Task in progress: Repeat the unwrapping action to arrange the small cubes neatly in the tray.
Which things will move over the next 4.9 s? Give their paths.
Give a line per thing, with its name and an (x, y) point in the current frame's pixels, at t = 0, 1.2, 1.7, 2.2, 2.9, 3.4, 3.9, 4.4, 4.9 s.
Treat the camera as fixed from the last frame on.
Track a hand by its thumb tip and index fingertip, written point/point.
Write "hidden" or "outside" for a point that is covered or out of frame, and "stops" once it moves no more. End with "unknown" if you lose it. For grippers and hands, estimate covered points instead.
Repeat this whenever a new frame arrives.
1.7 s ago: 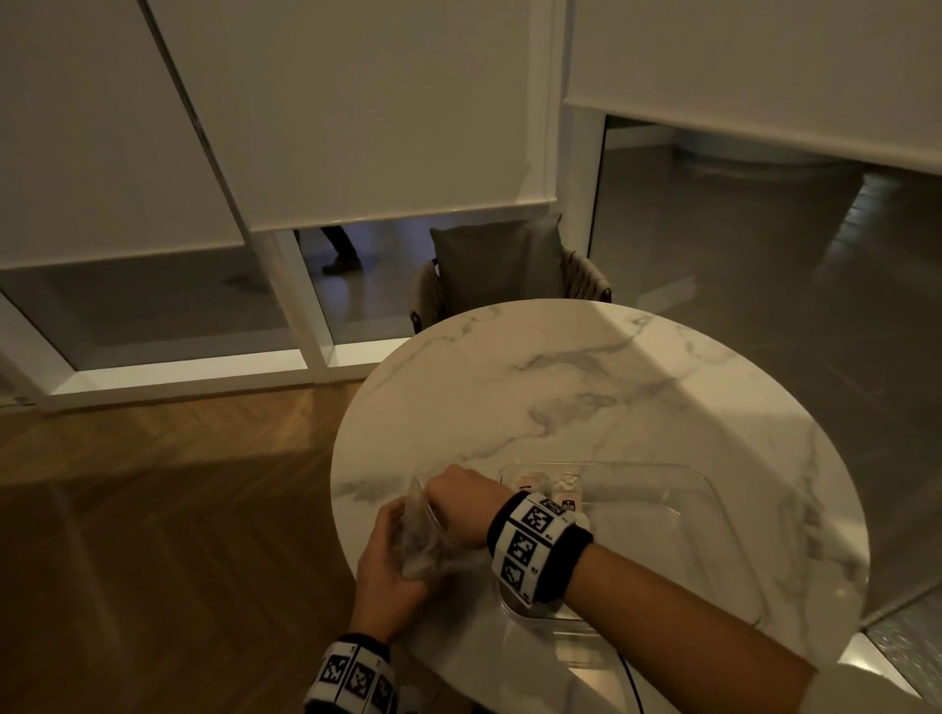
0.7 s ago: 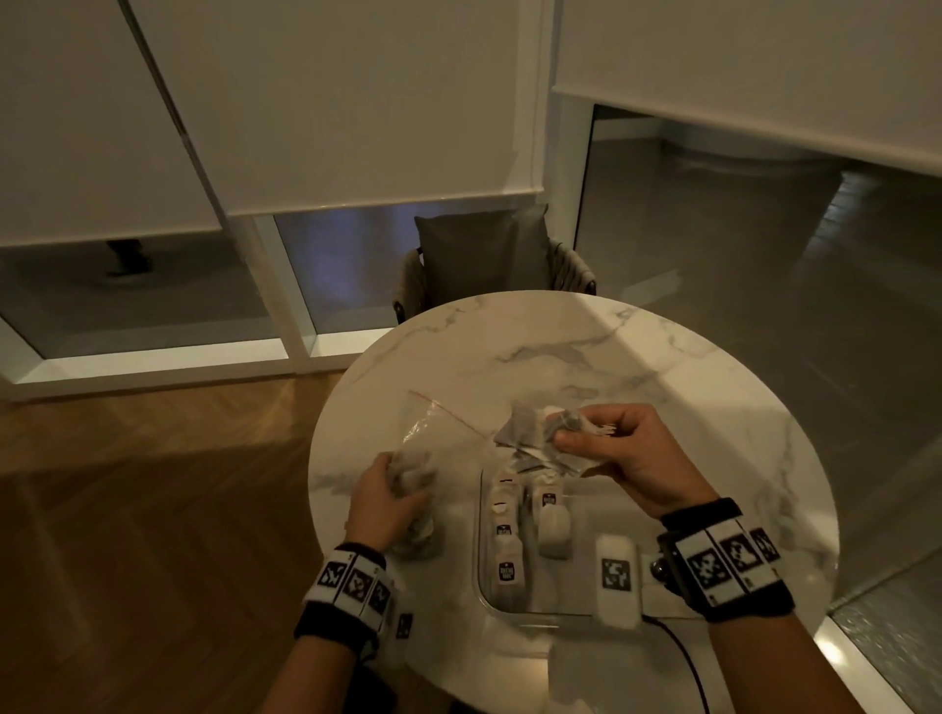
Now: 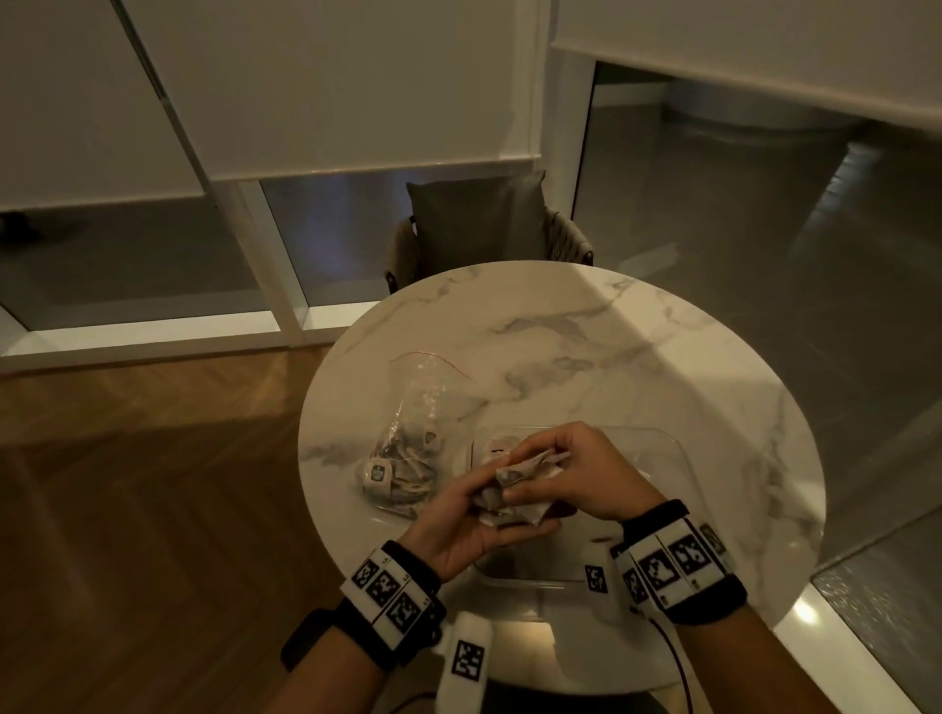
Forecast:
bunch of white tea bags: (518, 490) (500, 489) (508, 499) (505, 499) (501, 499) (502, 499) (505, 498) (505, 494) (517, 501)
white tagged tea bag: hidden (551, 469) (556, 486) (556, 480) (553, 483) (552, 482) (557, 476) (583, 457) (567, 468)
left hand: (514, 462)/(549, 462) (528, 507)/(522, 458) (535, 504)/(533, 475) (545, 517)/(535, 478) (544, 524)/(537, 483) (529, 505)/(530, 490) (535, 499)/(535, 481) (522, 488)/(529, 475) (536, 488)/(541, 477)
right hand: (506, 499)/(504, 463) (563, 446)/(566, 453) (556, 463)/(561, 461) (552, 473)/(558, 453) (548, 482)/(552, 460) (549, 484)/(552, 460) (556, 480)/(558, 447) (577, 460)/(584, 447) (566, 469)/(565, 451)

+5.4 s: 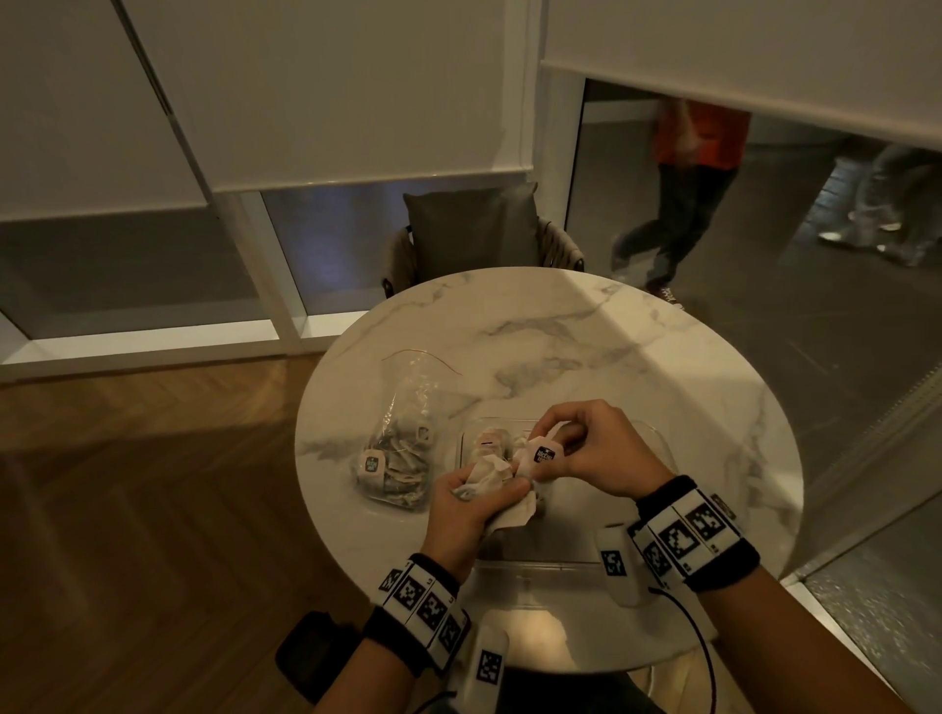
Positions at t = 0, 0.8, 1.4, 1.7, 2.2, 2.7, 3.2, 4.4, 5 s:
bunch of white tea bags: (492, 483) (483, 480) (483, 478) (457, 474) (457, 485) (463, 485) (464, 477) (477, 490) (477, 489)
white tagged tea bag: (540, 458) (514, 445) (533, 453) (544, 458) (534, 501) stops
white tagged tea bag: hidden hidden hidden hidden hidden hidden (504, 481) (498, 448) (508, 447)
left hand: (523, 484)/(523, 474) (508, 473)/(507, 462) (513, 477)/(507, 465) (459, 454)/(464, 442) (459, 480)/(464, 464) (468, 499)/(474, 470) (477, 493)/(467, 446) (494, 463)/(502, 466) (499, 467)/(503, 468)
right hand: (531, 479)/(532, 448) (532, 482)/(535, 432) (528, 447)/(536, 443) (546, 454)/(551, 453) (539, 491)/(534, 475) (534, 486)/(530, 468) (522, 493)/(487, 469) (513, 463)/(518, 458) (527, 452)/(521, 434)

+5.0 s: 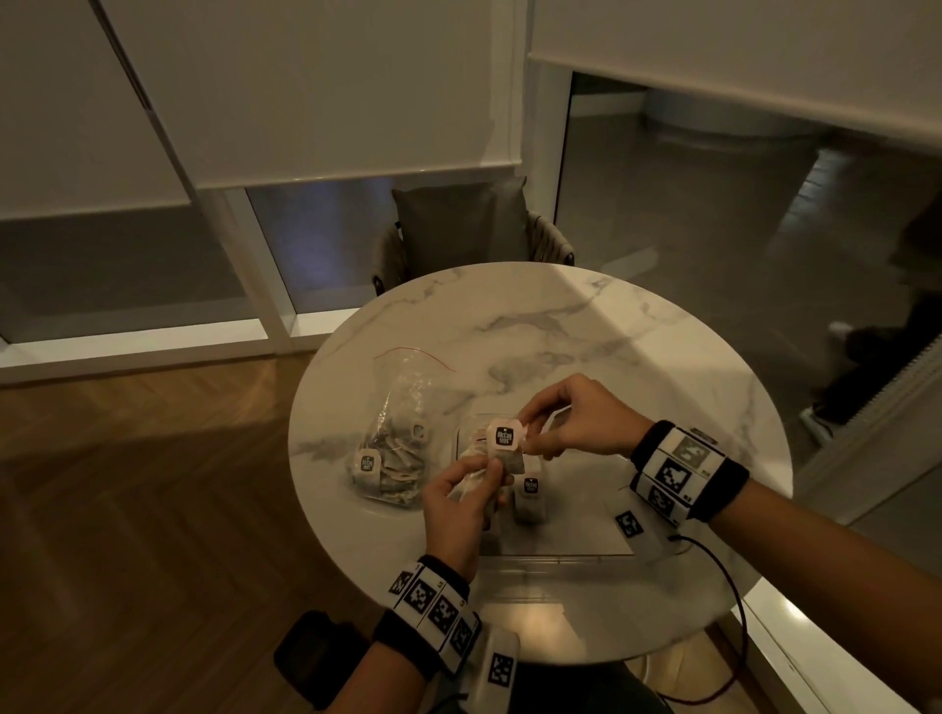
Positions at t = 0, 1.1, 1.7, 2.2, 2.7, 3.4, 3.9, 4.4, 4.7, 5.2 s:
white tagged tea bag: (505, 443) (511, 451) (535, 523) (529, 498) stops
white tagged tea bag: hidden hidden hidden hidden hidden (505, 467) (527, 450) (529, 447) (498, 433) (485, 431)
left hand: (495, 464)/(500, 464) (513, 471)/(515, 464) (464, 463)/(472, 435) (465, 466)/(474, 437) (472, 482)/(474, 445) (471, 461)/(466, 441) (493, 448)/(510, 447) (513, 470)/(518, 472) (501, 461)/(499, 456) (489, 452)/(497, 448)
right hand: (523, 448)/(517, 430) (511, 446)/(515, 443) (538, 513)/(537, 497) (528, 487)/(537, 468) (503, 434)/(520, 445) (503, 469)/(508, 460) (533, 438)/(532, 421) (525, 433)/(513, 417) (528, 446)/(535, 431) (513, 451)/(518, 442)

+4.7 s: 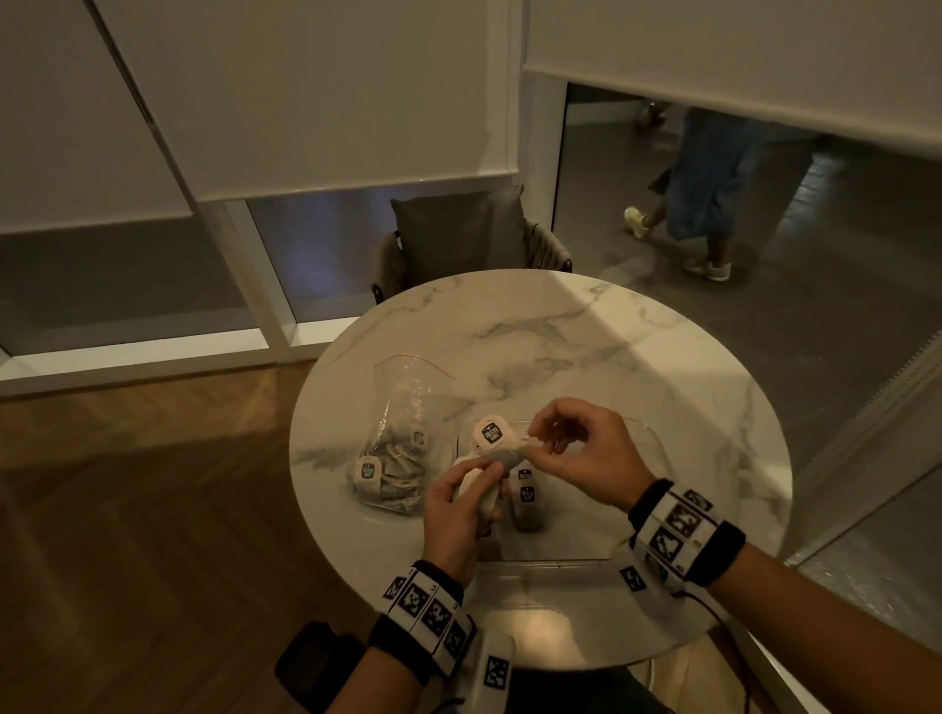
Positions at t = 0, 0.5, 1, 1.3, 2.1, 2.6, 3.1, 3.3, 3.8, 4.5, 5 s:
bunch of white tea bags: (478, 492) (475, 485) (472, 483) (474, 480) (482, 466) (470, 469) (457, 463) (456, 464) (454, 469) (450, 482) (476, 501)
white tagged tea bag: (497, 439) (484, 437) (487, 434) (495, 440) (533, 456) (521, 438) (515, 435) (514, 439) (510, 452) (559, 504) (536, 527)
left hand: (500, 467)/(498, 462) (489, 458)/(497, 453) (489, 457)/(497, 454) (492, 455)/(496, 456) (517, 479)/(519, 475) (511, 463)/(506, 467) (488, 454)/(491, 453) (489, 456)/(492, 458) (486, 461)/(488, 463) (470, 456)/(474, 462) (466, 505)/(486, 481)
right hand: (527, 451)/(534, 436) (512, 456)/(517, 447) (515, 453)/(516, 450) (506, 467)/(509, 465) (523, 436)/(520, 403) (517, 436)/(523, 415) (506, 458)/(507, 434) (508, 467)/(513, 428) (515, 430)/(520, 431) (555, 504)/(556, 498) (539, 522)/(537, 512)

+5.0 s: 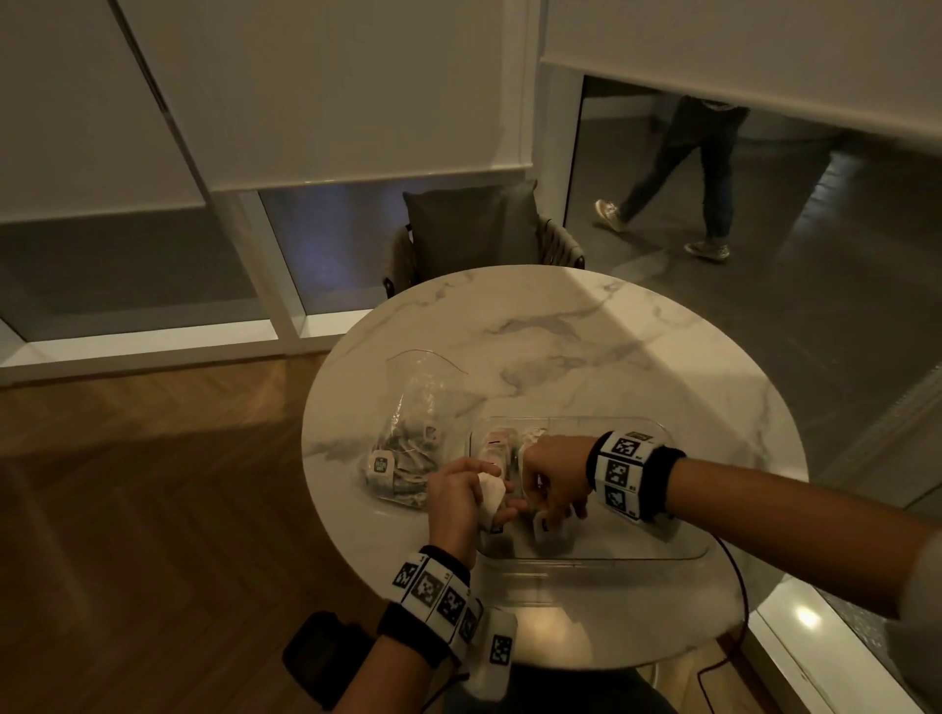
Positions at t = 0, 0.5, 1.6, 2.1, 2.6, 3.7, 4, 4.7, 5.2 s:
bunch of white tea bags: (490, 498) (488, 496) (513, 483) (515, 499) (505, 495) (494, 487) (450, 492) (443, 509) (445, 517)
white tagged tea bag: hidden hidden (534, 494) (531, 462) (541, 464) (536, 451) (563, 478) (544, 530) (545, 520)
left hand: (480, 502)/(500, 478) (472, 504)/(491, 480) (543, 499)/(522, 444) (520, 470)/(535, 464) (522, 473)/(526, 454) (515, 457)/(515, 451) (475, 465)/(474, 464) (474, 495)/(474, 494) (475, 504)/(475, 502)
right hand: (552, 521)/(549, 510) (547, 511)/(549, 495) (541, 499)/(546, 491) (558, 461)/(557, 458) (540, 480)/(550, 456) (526, 456)/(535, 448) (551, 487)/(562, 473) (532, 526)/(541, 497) (568, 535)/(544, 545)

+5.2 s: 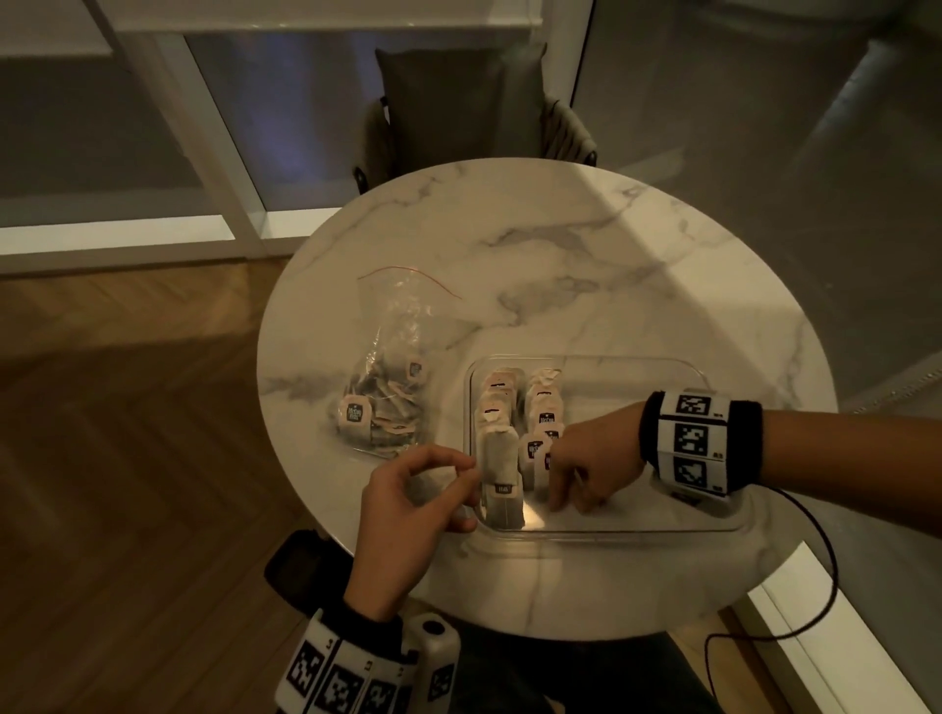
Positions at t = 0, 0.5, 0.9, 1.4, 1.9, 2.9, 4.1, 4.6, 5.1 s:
bunch of white tea bags: (436, 489) (433, 491) (433, 492) (433, 491) (456, 499) (473, 458) (416, 457) (420, 468) (479, 494)
white tagged tea bag: (499, 453) (499, 453) (499, 452) (500, 461) (511, 469) (537, 396) (561, 501) stops
left hand: (474, 473)/(474, 471) (473, 477)/(473, 472) (473, 475)/(475, 472) (456, 463)/(463, 458) (453, 413)/(502, 453) (510, 421)/(506, 413) (418, 461)/(408, 442) (422, 469)/(411, 441) (484, 484)/(495, 473)
right hand: (579, 500)/(548, 505) (566, 494)/(553, 500) (499, 435)/(502, 419) (497, 434)/(502, 427) (509, 445)/(510, 431) (537, 431)/(534, 411) (555, 487)/(554, 480) (581, 461)/(558, 434) (535, 431)/(526, 428)

